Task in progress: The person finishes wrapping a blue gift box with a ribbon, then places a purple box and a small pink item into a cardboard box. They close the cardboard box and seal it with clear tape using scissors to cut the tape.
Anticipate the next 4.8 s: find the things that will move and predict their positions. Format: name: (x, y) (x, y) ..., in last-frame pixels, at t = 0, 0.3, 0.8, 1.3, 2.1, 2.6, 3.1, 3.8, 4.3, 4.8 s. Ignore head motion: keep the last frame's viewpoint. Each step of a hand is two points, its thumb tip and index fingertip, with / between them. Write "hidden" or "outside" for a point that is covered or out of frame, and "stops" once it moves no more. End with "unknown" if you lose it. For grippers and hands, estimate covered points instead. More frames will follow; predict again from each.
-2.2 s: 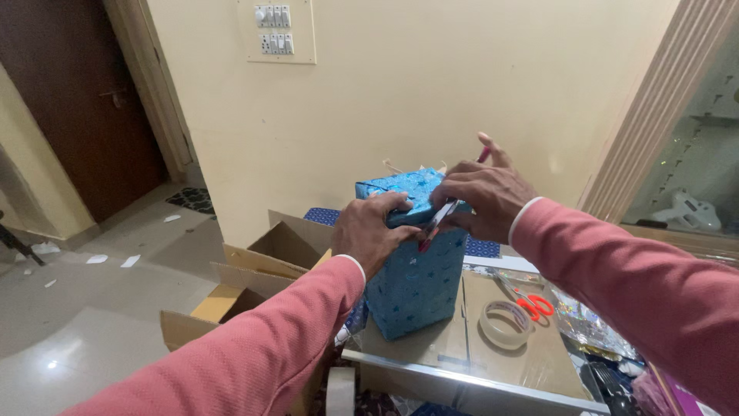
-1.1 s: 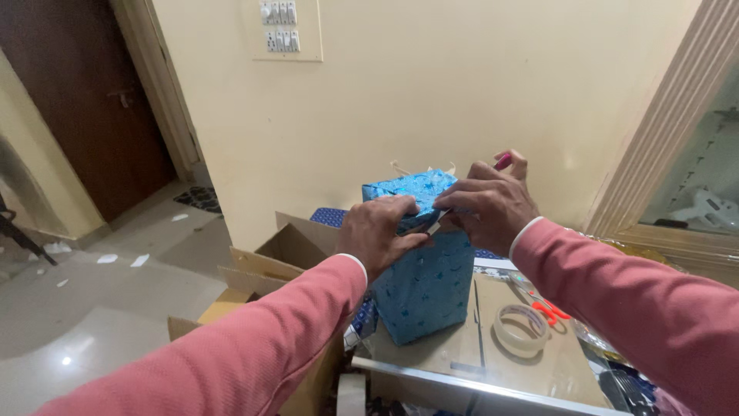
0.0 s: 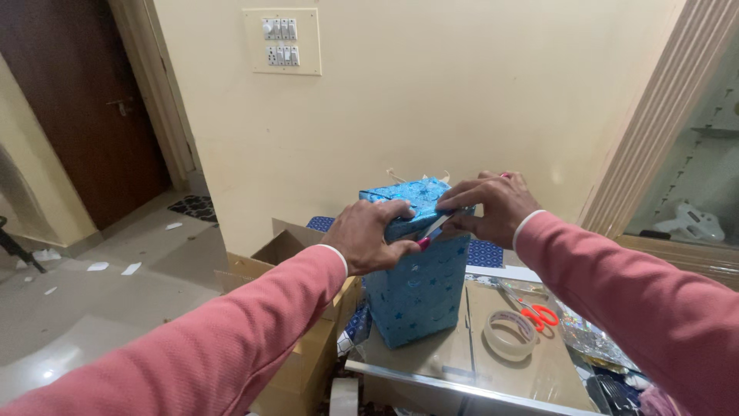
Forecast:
white and pink utility knife: (445, 224) (441, 221) (438, 222) (450, 242) (453, 231) (450, 225) (447, 226) (503, 298) (559, 349) (547, 353)
left hand: (417, 251)/(411, 218) (423, 249)/(409, 213) (419, 244)/(406, 214) (396, 254)/(408, 211) (430, 265)/(408, 215) (427, 260)/(419, 213) (423, 255)/(421, 211) (420, 248)/(418, 201) (423, 243)/(407, 194) (390, 256)/(361, 180)
right hand: (446, 231)/(441, 213) (452, 224)/(441, 213) (450, 227)/(439, 213) (462, 251)/(465, 234) (460, 237)/(463, 224) (451, 235)/(444, 199) (448, 235)/(437, 205) (511, 310)/(524, 291) (563, 353)/(580, 358) (552, 337)/(564, 324)

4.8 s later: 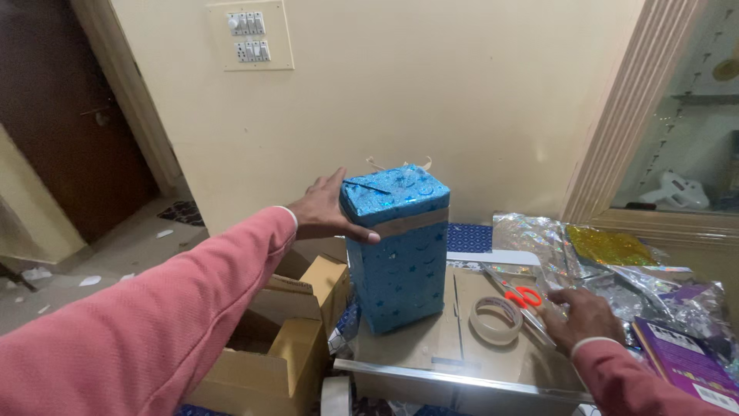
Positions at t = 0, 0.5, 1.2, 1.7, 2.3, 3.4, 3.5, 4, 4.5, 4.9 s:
blue wrapped gift box with ribbon: (397, 250) (390, 243) (407, 248) (413, 255) (425, 266) (431, 262) (433, 259) (418, 274) (434, 262) (424, 212)
left hand: (373, 243)/(342, 171) (415, 231)/(345, 189) (349, 202)/(355, 203) (381, 230)/(370, 209) (342, 208)/(339, 201) (364, 221)/(366, 195) (366, 264)/(367, 243) (385, 299)/(390, 271) (400, 269)/(397, 247) (378, 222)/(376, 206)
right hand: (542, 312)/(552, 298) (402, 277)/(427, 238) (439, 271)/(492, 197) (475, 227)/(469, 222) (479, 242)/(474, 234) (478, 247)/(470, 227) (481, 242)/(476, 231) (479, 242)/(450, 210) (471, 230)/(470, 187) (460, 192)/(467, 137)

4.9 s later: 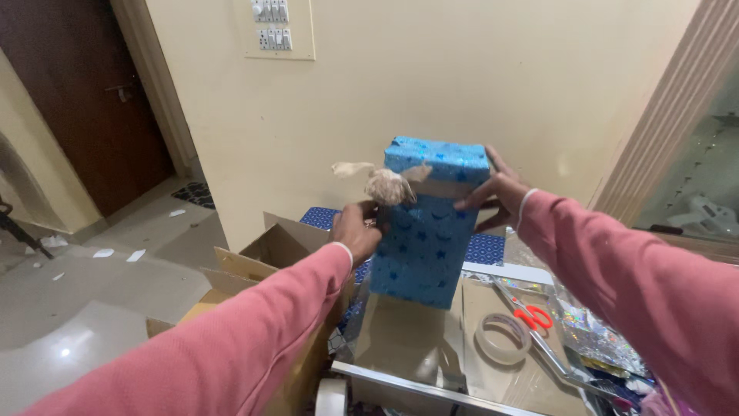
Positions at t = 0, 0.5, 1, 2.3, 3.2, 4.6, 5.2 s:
blue wrapped gift box with ribbon: (428, 223) (424, 204) (410, 210) (401, 219) stops
clear tape roll: (503, 339) (503, 339) (503, 339) (503, 339) (516, 371) hidden (528, 288)
open brown cardboard box: (237, 329) (237, 329) (237, 329) (237, 329) (237, 329) (237, 329) (223, 363)
left hand: (380, 228)/(379, 211) (373, 216)/(381, 201) (370, 237)/(371, 222) (356, 266)/(356, 256) (441, 342)/(438, 331) (409, 308)/(411, 302) (250, 399)/(254, 354)
right hand: (467, 205)/(480, 148) (457, 186)/(466, 138) (441, 208)/(451, 150) (482, 236)/(478, 212) (534, 379)/(519, 372) (518, 281)/(513, 270) (425, 317)/(421, 308)

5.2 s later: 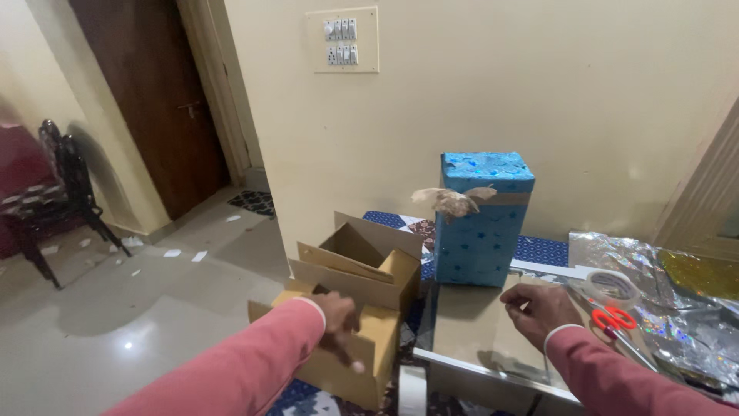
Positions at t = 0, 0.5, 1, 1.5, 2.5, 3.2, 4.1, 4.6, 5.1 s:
open brown cardboard box: (329, 335) (346, 366) (458, 318) (581, 337) (558, 360) (539, 360) (553, 351) (602, 335) (582, 320)
left hand: (356, 368)/(353, 330) (380, 307)/(379, 298) (533, 269)/(533, 255) (628, 321)/(637, 312) (529, 398)/(529, 370) (502, 372)/(496, 339) (520, 344)/(520, 314) (580, 320)/(584, 293) (557, 305)/(560, 277)
right hand: (509, 307)/(504, 299) (431, 333)/(432, 313) (550, 350)/(541, 307) (664, 382)/(670, 331) (594, 345)/(635, 315) (620, 379)/(603, 352) outside/(686, 406) outside/(710, 415) (626, 321)/(612, 298)

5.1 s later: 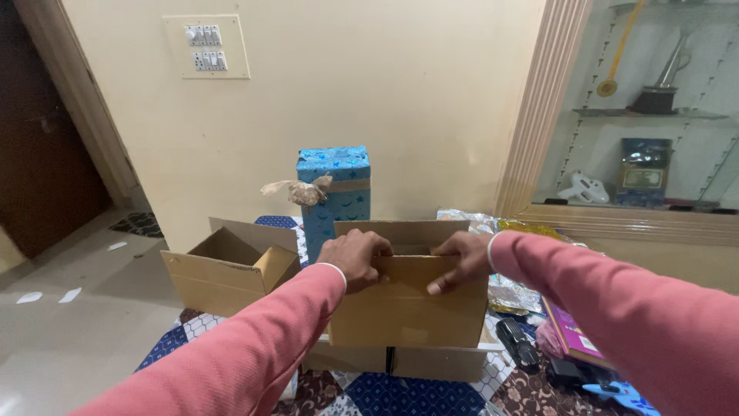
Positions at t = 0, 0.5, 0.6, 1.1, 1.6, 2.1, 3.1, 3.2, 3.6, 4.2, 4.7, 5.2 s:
open brown cardboard box: (408, 289) (406, 297) (405, 297) (432, 284) (452, 317) (453, 314) (471, 303) (475, 306) (447, 303) (439, 304) stops
left hand: (383, 280)/(387, 256) (362, 317)/(374, 287) (361, 320)/(372, 291) (374, 319)/(378, 285) (348, 320)/(345, 284) (368, 308)/(376, 236) (419, 315)/(407, 287) (417, 313)/(404, 286) (377, 303)/(370, 286) (327, 177)/(311, 163) (274, 197)/(262, 190) (212, 288)/(220, 286)
right hand: (433, 282)/(432, 266) (447, 318)/(443, 297) (446, 321)/(443, 294) (450, 321)/(461, 288) (475, 341)/(479, 303) (468, 332)/(459, 292) (443, 286)/(436, 279) (431, 268)/(424, 242) (415, 275)/(422, 270) (374, 251)/(377, 242) (351, 181)/(363, 171) (298, 176)/(343, 158)

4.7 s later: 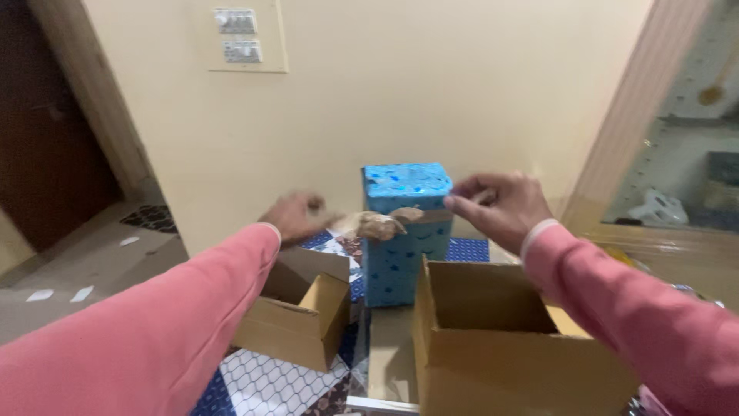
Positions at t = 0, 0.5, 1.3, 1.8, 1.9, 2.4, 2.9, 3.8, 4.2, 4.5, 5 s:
blue wrapped gift box with ribbon: (405, 232) (405, 227) (359, 207) (335, 230) (328, 230) (319, 236) stops
open brown cardboard box: (514, 344) (514, 344) (514, 344) (514, 344) (514, 344) (514, 344) (514, 344) (468, 317) (473, 321) (475, 319) (481, 324)
smaller open brown cardboard box: (291, 310) (290, 298) (256, 326) (242, 320) (239, 315) (242, 323) (236, 341) (232, 357) (220, 360) stops
left hand: (344, 215)/(322, 203) (260, 312)/(268, 310) (242, 315)/(254, 304) (234, 311)/(245, 303) (238, 305)/(249, 297) (243, 321)/(253, 310) (253, 355)/(257, 333) (270, 369)/(279, 350) (418, 266)/(358, 249) (435, 312)/(418, 247) (443, 348)/(401, 262)
right hand: (451, 205)/(459, 192) (371, 191)/(414, 169) (332, 179)/(369, 148) (322, 211)/(351, 196) (325, 213)/(346, 195) (361, 196)/(364, 187) (435, 208)/(435, 198) (566, 308)/(543, 287) (524, 303)/(507, 296) (523, 315)/(522, 296) (600, 321)/(601, 288)

